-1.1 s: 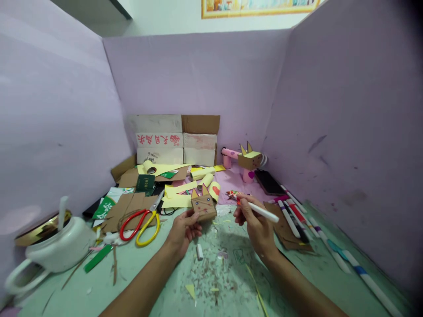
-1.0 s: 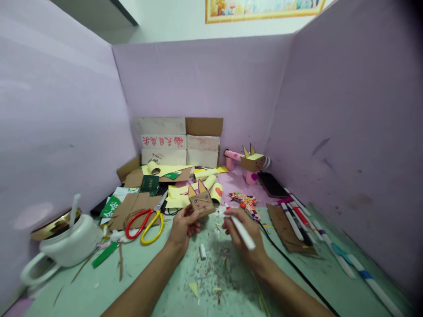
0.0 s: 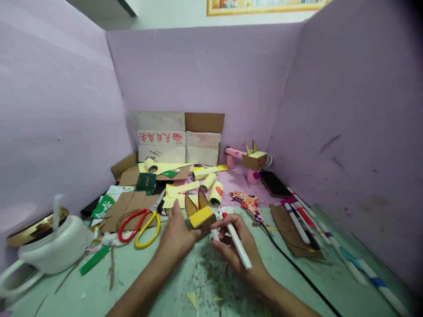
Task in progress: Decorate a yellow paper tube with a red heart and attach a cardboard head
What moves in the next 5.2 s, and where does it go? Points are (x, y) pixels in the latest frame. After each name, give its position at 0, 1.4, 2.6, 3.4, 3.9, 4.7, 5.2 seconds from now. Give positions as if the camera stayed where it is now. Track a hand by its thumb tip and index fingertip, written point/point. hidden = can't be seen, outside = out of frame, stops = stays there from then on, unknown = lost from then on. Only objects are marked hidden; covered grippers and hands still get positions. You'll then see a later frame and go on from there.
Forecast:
white marker with red tip: (237, 242) (267, 218) (259, 239) (242, 255) (244, 265) (247, 250) (312, 201)
white marker cap: (215, 234) (219, 239) (176, 248) (200, 263) (205, 265) (213, 249) hidden
left hand: (201, 227)/(188, 203) (219, 243)/(224, 241) (173, 252)/(177, 254) (198, 271)/(204, 271) (207, 268)/(211, 274) (214, 250)/(217, 256) unknown
right hand: (216, 241)/(221, 229) (254, 208)/(245, 224) (242, 237)/(243, 247) (228, 252)/(232, 257) (226, 265)/(229, 269) (233, 249)/(235, 252) (303, 213)/(298, 206)

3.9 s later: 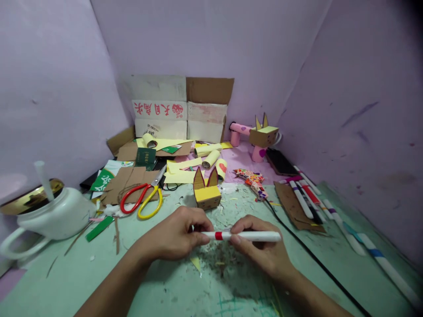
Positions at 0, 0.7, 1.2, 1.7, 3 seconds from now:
cardboard animal head with pointed ears: (208, 195) (208, 195) (208, 195) (208, 195) (183, 177)
white marker with red tip: (249, 236) (253, 223) (321, 178) hidden hidden
white marker cap: (208, 235) (217, 221) hidden hidden hidden
left hand: (211, 239)/(214, 243) (218, 222)/(221, 228) unknown
right hand: (230, 236)/(233, 239) (238, 222)/(240, 225) (310, 189)/(304, 183) (281, 193)/(275, 181) (217, 166)/(220, 163)

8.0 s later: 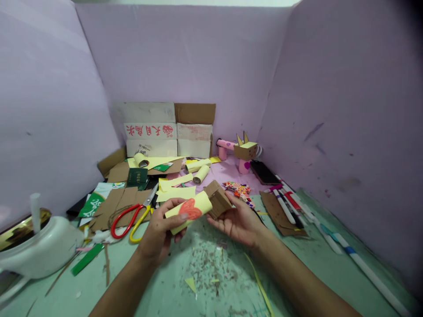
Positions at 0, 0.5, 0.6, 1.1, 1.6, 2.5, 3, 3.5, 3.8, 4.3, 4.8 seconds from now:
cardboard animal head with pointed ears: (217, 199) (210, 203) (210, 201) (191, 193) stops
yellow paper tube with red heart: (188, 212) (173, 206) (174, 206) (180, 212) (201, 231) (185, 207) (180, 206) (182, 209) (182, 213) (185, 217) (185, 217)
floral patterned glue gun: (239, 191) (239, 191) (239, 191) (239, 191) (239, 191) (240, 189) (240, 181) (243, 198) (243, 210) (237, 218) (235, 219)
left hand: (190, 215)/(186, 203) (166, 198)/(170, 202) (166, 199)/(169, 203) (174, 201)/(175, 206) (197, 214)/(194, 220) (185, 204)/(178, 201) (176, 203)/(173, 203) (173, 205)/(175, 205) (173, 203)/(176, 204) (178, 206)/(180, 208) (180, 206)/(180, 210)
right hand: (223, 192)/(210, 197) (218, 196)/(202, 205) (217, 195)/(204, 203) (209, 210)/(216, 189) (192, 241)/(201, 220) (237, 189)/(242, 190) (234, 192)/(241, 193) (238, 211)/(237, 215) (237, 231)/(235, 229) (234, 242)/(224, 232) (233, 240)/(226, 236)

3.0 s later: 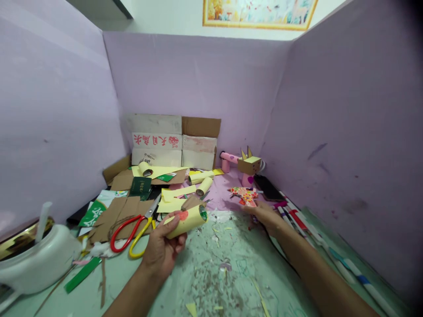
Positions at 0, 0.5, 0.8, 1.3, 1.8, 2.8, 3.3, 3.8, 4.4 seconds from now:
yellow paper tube with red heart: (185, 221) (186, 224) (186, 228) (189, 232) (189, 233) (194, 230) (199, 235) (201, 242) (193, 232)
floral patterned glue gun: (245, 196) (248, 216) (248, 230) (242, 239) (239, 239) (245, 233) (249, 233) (250, 234) (243, 242)
left hand: (181, 217)/(177, 216) (177, 219)/(179, 218) (176, 217)/(180, 218) (182, 220)/(184, 223) (184, 220)/(184, 224) (192, 225)/(186, 220) (199, 251)/(198, 225) (197, 263)/(209, 239) (194, 243)/(196, 228)
right hand: (239, 207)/(246, 209) (244, 229)/(243, 233) (245, 252)/(242, 249) (241, 264)/(229, 252) (240, 262)/(232, 257) (243, 255)/(240, 253) (247, 256)/(242, 255) (246, 256)/(240, 254) (242, 262)/(240, 266)

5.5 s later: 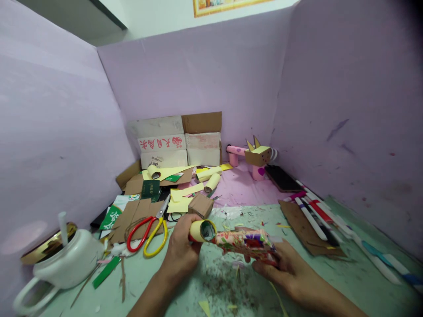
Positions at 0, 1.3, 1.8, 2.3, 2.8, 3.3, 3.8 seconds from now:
yellow paper tube with red heart: (202, 231) (206, 238) (206, 240) (208, 236) stops
floral patterned glue gun: (247, 243) (246, 245) (247, 243) (251, 230) (248, 231) (252, 225) (249, 207)
left hand: (199, 239)/(203, 227) (200, 244)/(210, 233) (203, 246)/(211, 236) (206, 244)/(209, 232) (209, 246)/(210, 233) (207, 248)/(207, 230) (217, 249)/(211, 229)
right hand: (250, 261)/(245, 266) (246, 265)/(236, 254) (246, 260)/(247, 266) (250, 249)/(248, 250) (248, 249)/(235, 236) (252, 242)/(243, 236) (246, 218)/(251, 222)

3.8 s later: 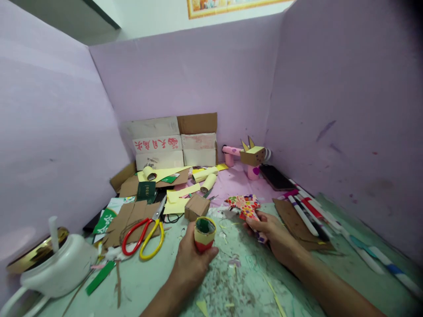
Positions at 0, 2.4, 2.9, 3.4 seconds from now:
yellow paper tube with red heart: (204, 234) (238, 234) (235, 244) (235, 247)
scissors with red and yellow handles: (148, 230) (197, 242) (195, 252) (193, 261)
left hand: (214, 250)/(207, 231) (198, 244)/(197, 228) unknown
right hand: (242, 218)/(247, 222) (231, 247)/(226, 234) (228, 250)/(227, 251) (228, 255)/(224, 251)

